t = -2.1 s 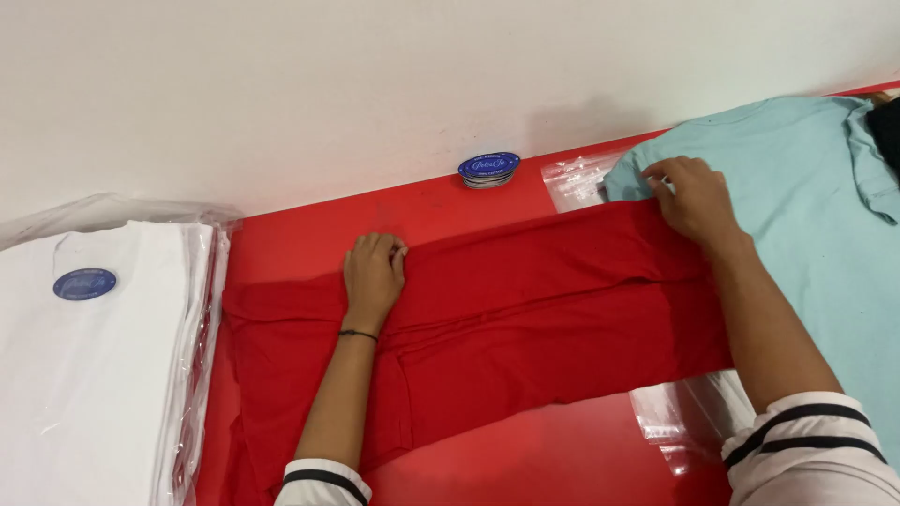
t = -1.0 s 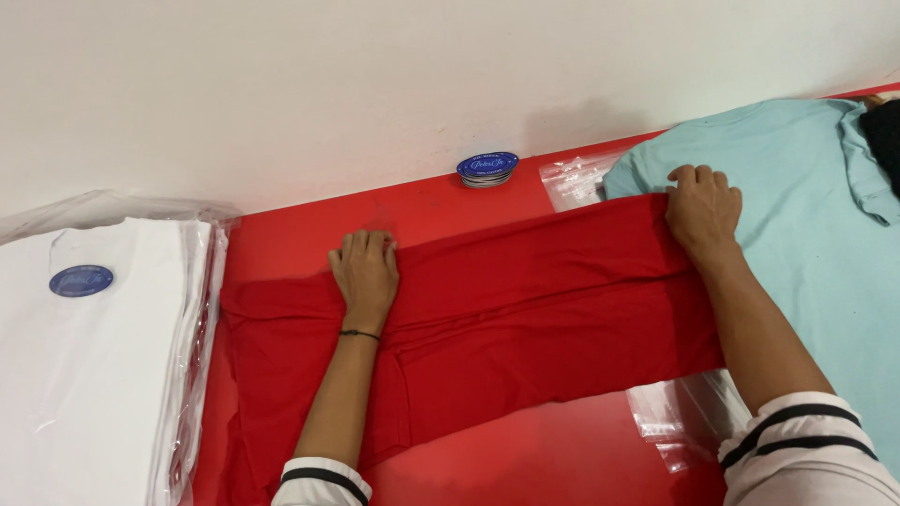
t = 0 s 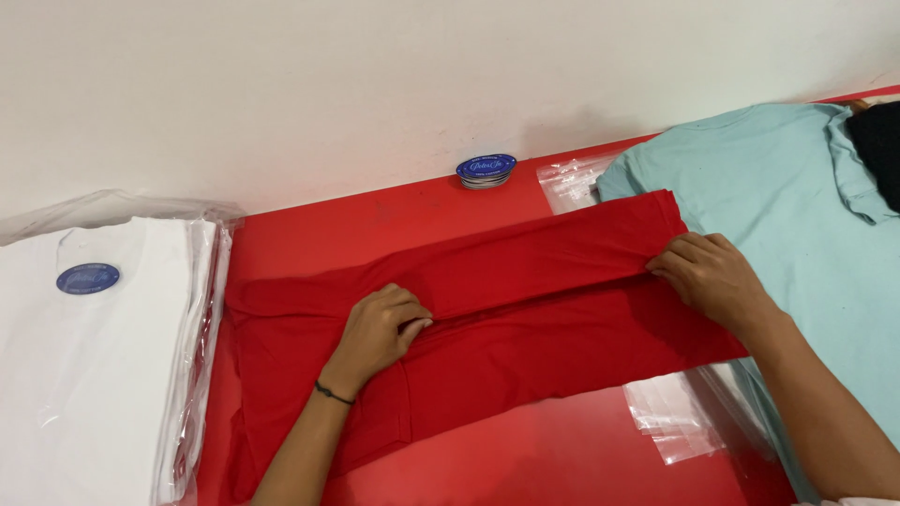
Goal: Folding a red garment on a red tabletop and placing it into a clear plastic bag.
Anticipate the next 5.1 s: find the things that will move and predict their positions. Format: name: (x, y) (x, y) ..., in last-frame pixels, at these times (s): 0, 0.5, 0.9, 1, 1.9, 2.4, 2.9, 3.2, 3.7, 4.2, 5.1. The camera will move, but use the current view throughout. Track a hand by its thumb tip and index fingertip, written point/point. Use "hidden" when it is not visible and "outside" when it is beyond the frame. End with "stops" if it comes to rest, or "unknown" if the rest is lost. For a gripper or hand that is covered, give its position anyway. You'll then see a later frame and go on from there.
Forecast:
left hand: (429, 318)/(428, 317) (383, 287)/(390, 273) (313, 293)/(297, 270) (291, 295)/(267, 277) (360, 403)/(334, 383) (349, 414)/(337, 415) (293, 412)/(267, 407) (273, 410)/(262, 430) (316, 422)/(304, 427) (274, 449)/(281, 412) (255, 434)/(262, 406)
right hand: (662, 266)/(655, 267) (595, 260)/(588, 240) (578, 262)/(581, 223) (599, 251)/(608, 212) (461, 318)/(455, 294) (456, 312)/(449, 298) (404, 357)/(376, 328) (395, 365)/(383, 324) (351, 415)/(344, 413) (341, 371)/(322, 368) (353, 414)/(366, 400)

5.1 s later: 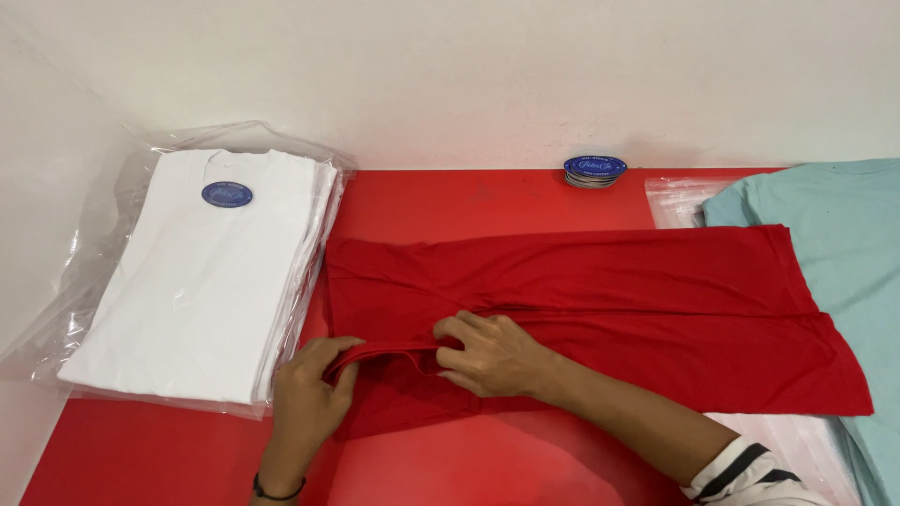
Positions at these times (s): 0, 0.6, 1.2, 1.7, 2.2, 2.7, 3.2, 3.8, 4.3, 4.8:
red T-shirt: (579, 323) (579, 321) (581, 319) (578, 322) (567, 325) (563, 327) stops
left hand: (348, 364)/(359, 340) (334, 282)/(335, 278) (348, 264)/(339, 256) (412, 285)/(398, 253) (406, 282)/(384, 251) stops
right hand: (438, 368)/(454, 358) (469, 274)/(466, 273) (455, 263)/(445, 249) (433, 300)/(433, 259) (559, 280)/(570, 236) (681, 287)/(701, 250) (726, 262)/(762, 224) (755, 249)/(771, 220) (770, 224)/(777, 224) (706, 233)/(725, 203)

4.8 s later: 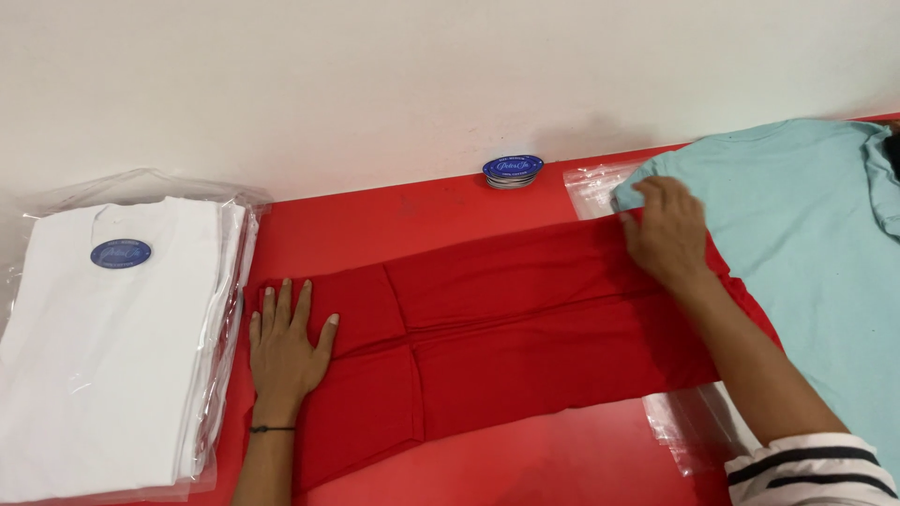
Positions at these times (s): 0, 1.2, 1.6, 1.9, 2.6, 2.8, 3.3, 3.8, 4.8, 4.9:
left hand: (336, 314)/(308, 286) (334, 314)/(305, 283) (314, 314)/(291, 287) (344, 333)/(333, 300) (324, 347)/(283, 317) stops
right hand: (626, 216)/(637, 186) (621, 289)/(632, 247) (642, 275)/(673, 235) (456, 335)/(451, 278) (409, 329)/(416, 278) (416, 309)/(430, 263) (406, 289)/(403, 283) (425, 250)/(424, 247) (391, 323)/(392, 271) (424, 284)/(431, 244)

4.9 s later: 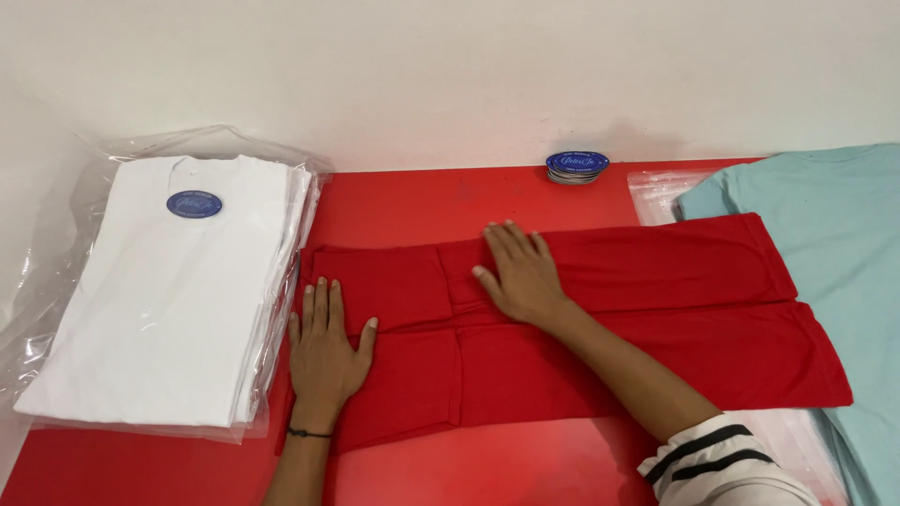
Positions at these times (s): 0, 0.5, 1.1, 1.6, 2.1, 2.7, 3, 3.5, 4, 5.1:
left hand: (374, 321)/(336, 286) (374, 320)/(336, 287) (374, 320)/(336, 286) (373, 320)/(335, 286) (374, 319)/(335, 287) (372, 319)/(332, 280) (360, 300)/(334, 292) (573, 243)/(578, 222) (740, 276)/(787, 271) (726, 258)/(729, 259)
right hand: (477, 269)/(487, 231) (517, 227)/(530, 188) (514, 212)/(530, 175) (513, 213)/(525, 178) (576, 279)/(586, 236) (748, 223)/(745, 208) (747, 225)/(761, 217) (813, 333)/(828, 329) (805, 343)/(820, 337) (776, 331)/(772, 330)

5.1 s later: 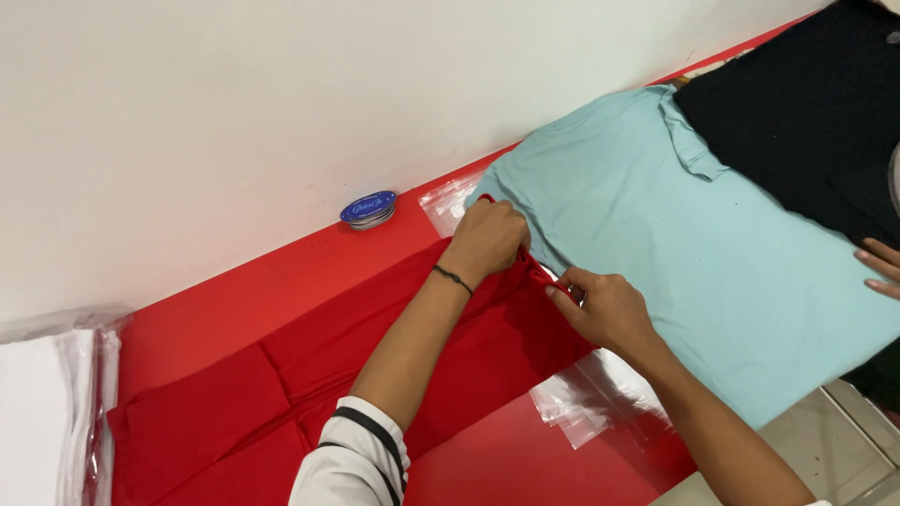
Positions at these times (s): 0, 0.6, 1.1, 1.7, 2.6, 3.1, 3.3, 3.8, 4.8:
red T-shirt: (366, 379) (325, 420) (264, 453) (242, 457) (316, 411) (374, 379) stops
left hand: (509, 243)/(512, 244) (391, 296)/(400, 280) (202, 404)/(216, 380) (104, 482)/(132, 458) (196, 416)/(202, 377) (279, 388)/(258, 350) (272, 398)/(252, 354) stops
right hand: (558, 293)/(559, 291) (436, 327)/(440, 323) (260, 432)/(273, 424) outside (334, 394)/(339, 336) (406, 356)/(406, 303) (385, 339)/(379, 301) (282, 365)/(280, 359) (317, 196)/(321, 181)

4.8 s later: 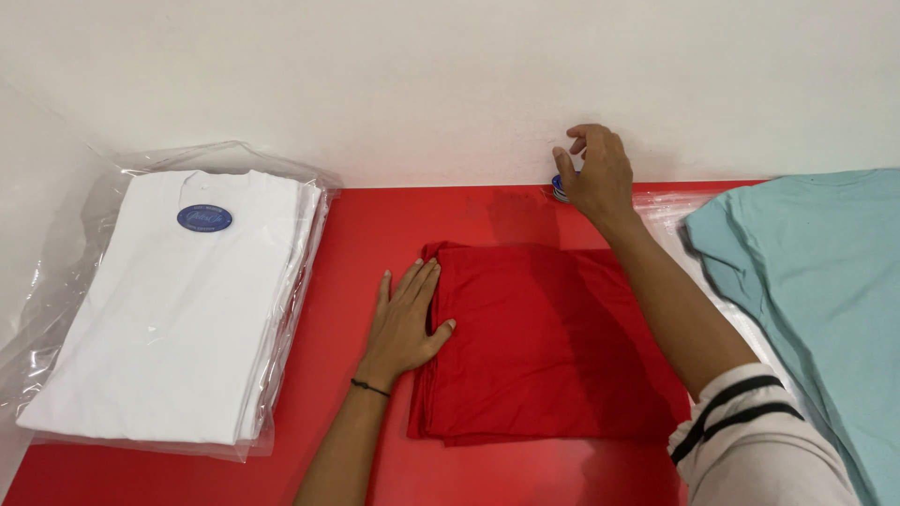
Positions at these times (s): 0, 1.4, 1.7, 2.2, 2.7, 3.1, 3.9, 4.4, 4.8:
left hand: (453, 321)/(439, 267) (460, 264)/(455, 255) (451, 255)/(447, 250) (465, 247)/(454, 227) (574, 287)/(562, 255) (456, 273)/(439, 246) (612, 381)/(610, 335) (483, 359)/(458, 312) (488, 364)/(483, 321)
right hand: (559, 152)/(572, 140) (617, 286)/(616, 260) (625, 255)/(625, 249) (633, 247)/(630, 236) (609, 298)/(611, 266) (607, 297)/(611, 265) (621, 367)/(621, 323) (617, 369)/(622, 320) (585, 376)/(586, 325)

